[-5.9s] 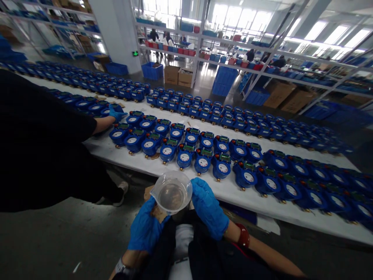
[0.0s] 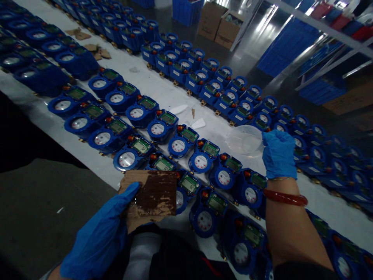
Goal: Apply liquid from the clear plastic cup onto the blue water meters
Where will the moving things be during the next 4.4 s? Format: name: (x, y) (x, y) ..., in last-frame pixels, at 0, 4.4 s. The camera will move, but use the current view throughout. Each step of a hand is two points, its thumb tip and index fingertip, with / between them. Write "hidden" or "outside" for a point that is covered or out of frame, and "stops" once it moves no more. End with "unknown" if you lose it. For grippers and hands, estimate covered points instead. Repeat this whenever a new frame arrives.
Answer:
clear plastic cup: (245, 142) (214, 125)
stained cardboard piece: (150, 198) (123, 198)
left hand: (129, 211)/(135, 188) (108, 197)/(119, 187)
right hand: (261, 134)/(266, 141) (227, 118)/(230, 122)

